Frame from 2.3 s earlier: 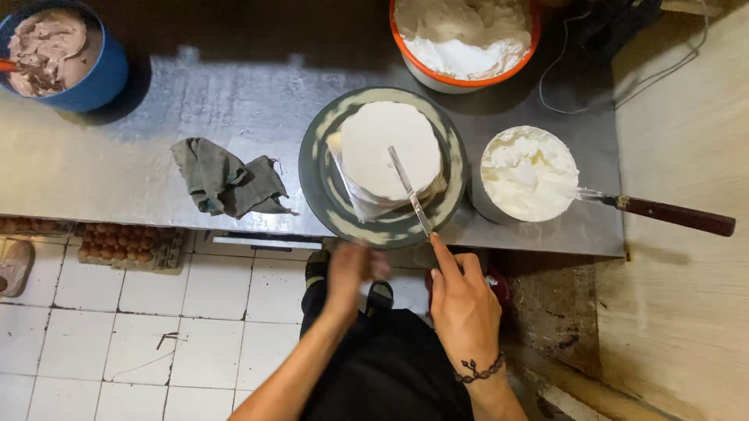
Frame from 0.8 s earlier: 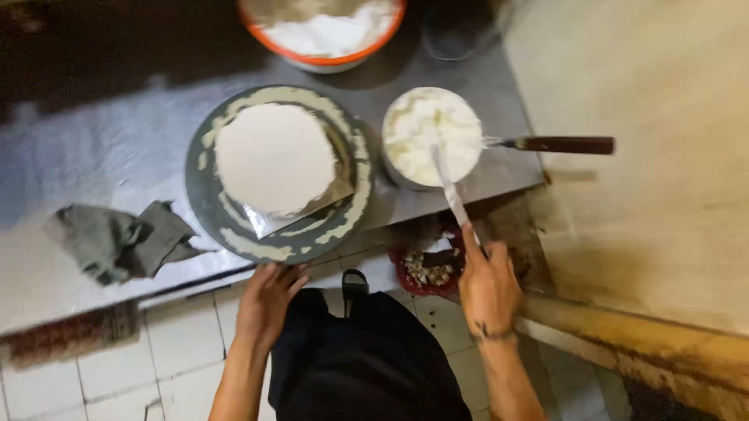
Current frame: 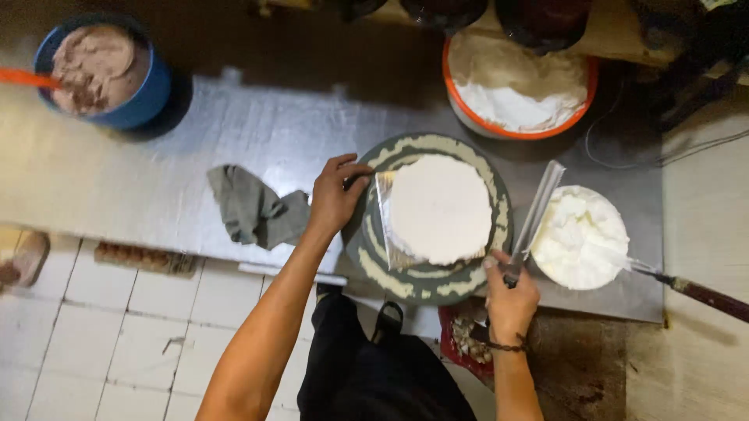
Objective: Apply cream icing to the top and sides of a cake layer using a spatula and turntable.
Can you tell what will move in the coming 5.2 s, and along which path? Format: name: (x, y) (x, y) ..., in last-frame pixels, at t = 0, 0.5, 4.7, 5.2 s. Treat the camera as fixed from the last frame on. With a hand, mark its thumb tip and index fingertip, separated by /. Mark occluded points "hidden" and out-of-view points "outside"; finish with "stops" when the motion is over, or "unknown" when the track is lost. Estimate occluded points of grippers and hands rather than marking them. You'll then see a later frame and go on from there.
metal icing spatula with black handle: (528, 232) (511, 246) hidden hidden
worn green cake turntable: (428, 219) (428, 219) (384, 218) (385, 214)
white iced cake on square foil board: (438, 210) (416, 224) (419, 197) (417, 193)
left hand: (363, 177)/(366, 165) (375, 168)/(376, 161) (328, 271)/(342, 252) (342, 281)/(351, 262)
right hand: (488, 263)/(493, 254) (474, 266)/(476, 265) unknown

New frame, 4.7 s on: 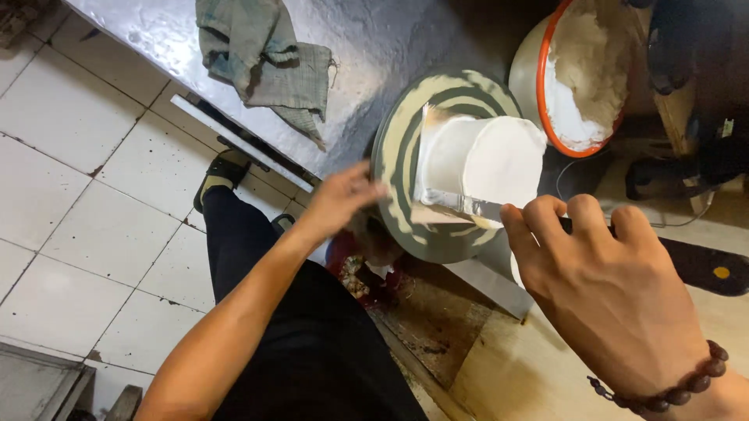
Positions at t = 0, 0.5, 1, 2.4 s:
worn green cake turntable: (451, 166) (447, 160) (437, 148) (416, 135)
white iced cake on square foil board: (489, 166) (487, 159) (469, 153) (424, 122)
left hand: (383, 191)/(387, 172) (389, 210)/(388, 188) (374, 183)/(363, 152) (326, 155)/(335, 167)

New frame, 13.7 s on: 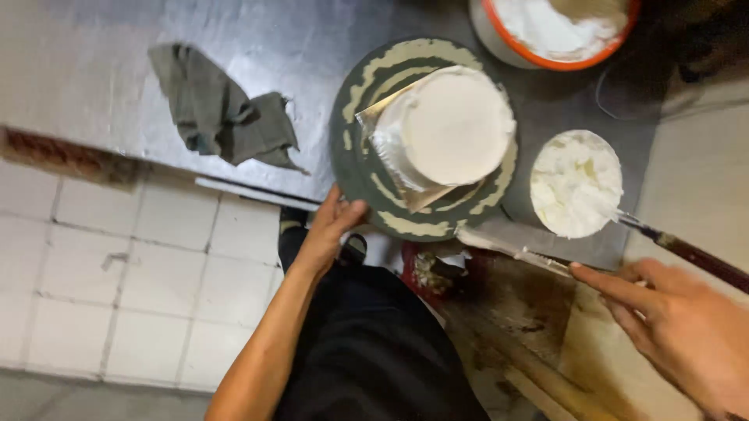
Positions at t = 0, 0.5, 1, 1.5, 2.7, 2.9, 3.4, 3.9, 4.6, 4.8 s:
metal icing spatula with black handle: (547, 263) (561, 270) (562, 309) (535, 256) (469, 254) stops
white iced cake on square foil board: (451, 129) (434, 120) (434, 120) (434, 120) (450, 136) (449, 136) (445, 135) (443, 133) (449, 139) (446, 140)
left hand: (359, 204)/(357, 177) (320, 179)/(341, 175) (321, 176)/(339, 186) (326, 180)/(339, 181) (324, 177)/(335, 174) (338, 196)/(339, 179) (333, 179)/(336, 164) (332, 182)/(330, 159) (314, 159)/(315, 138) (314, 160)/(314, 138)
right hand: (689, 353)/(707, 323) (549, 312)/(569, 287) (551, 323)/(576, 321) (517, 293)/(537, 268) (482, 276)/(485, 268) stops

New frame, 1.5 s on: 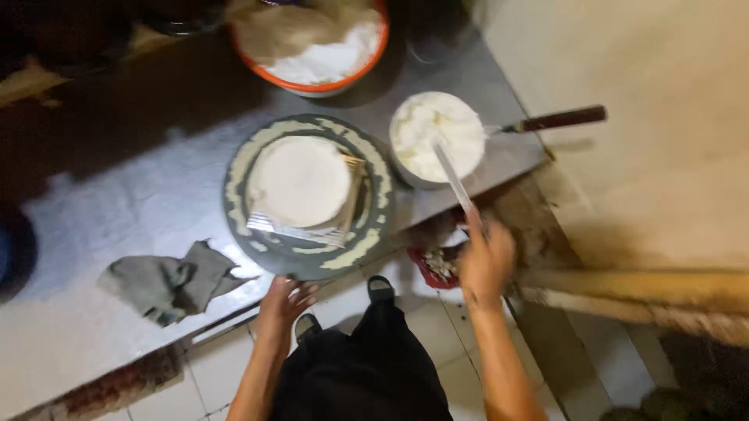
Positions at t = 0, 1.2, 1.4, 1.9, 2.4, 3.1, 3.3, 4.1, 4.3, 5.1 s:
metal icing spatula with black handle: (463, 199) (402, 244) (401, 243) (405, 243) (405, 242) (403, 242) (403, 242) (427, 229) (477, 216) (459, 220)
worn green cake turntable: (308, 196) (324, 190) (324, 190) (322, 191) (323, 194) (325, 191) (326, 192) (319, 188) (319, 186) (318, 193)
white iced cake on square foil board: (301, 184) (324, 179) (324, 180) (320, 182) (320, 181) (328, 180) (328, 183) (317, 181) (314, 178) (310, 178)
left hand: (279, 278)/(295, 268) (273, 278)/(287, 266) (293, 282)/(293, 266) (278, 274)/(280, 259) (279, 278)/(275, 259) (252, 274)/(250, 256) (252, 275)/(250, 257) (260, 276)/(261, 259) (266, 276)/(270, 260) (272, 266)/(291, 257)
right hand: (479, 235)/(471, 206) (423, 252)/(420, 244) (426, 250)/(422, 243) (428, 250)/(425, 243) (428, 251)/(424, 242) (428, 250)/(426, 243) (429, 250)/(426, 243) (455, 242)/(456, 233) (495, 233)/(493, 226) (474, 238)/(476, 230)

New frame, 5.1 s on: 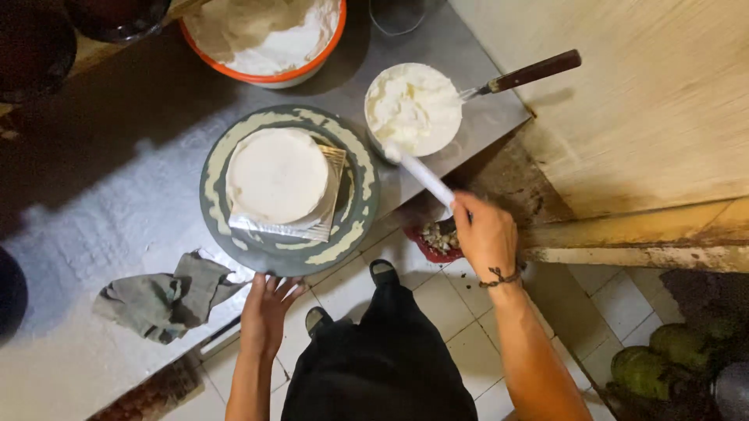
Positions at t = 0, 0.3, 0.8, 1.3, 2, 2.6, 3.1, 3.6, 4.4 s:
metal icing spatula with black handle: (439, 189) (455, 181) (398, 203) (383, 212) (377, 240) (375, 243) (372, 252) (368, 250) (460, 179)
white iced cake on square foil board: (279, 178) (279, 178) (285, 169) (286, 161) (286, 169) (288, 167) stops
left hand: (259, 275)/(278, 261) (265, 268)/(277, 257) (231, 243)/(228, 227) (256, 258)/(266, 252) (278, 262)/(293, 262) (263, 259)/(275, 259) (282, 263)/(292, 265) (308, 270)/(317, 268) (299, 275)/(302, 259)
right hand: (458, 205)/(458, 197) (478, 225)/(469, 192) (416, 222)/(417, 210) (398, 229)/(398, 217) (396, 260)/(402, 250) (396, 263)/(401, 251) (392, 272)/(397, 259) (390, 272)/(395, 260) (464, 235)/(465, 196)

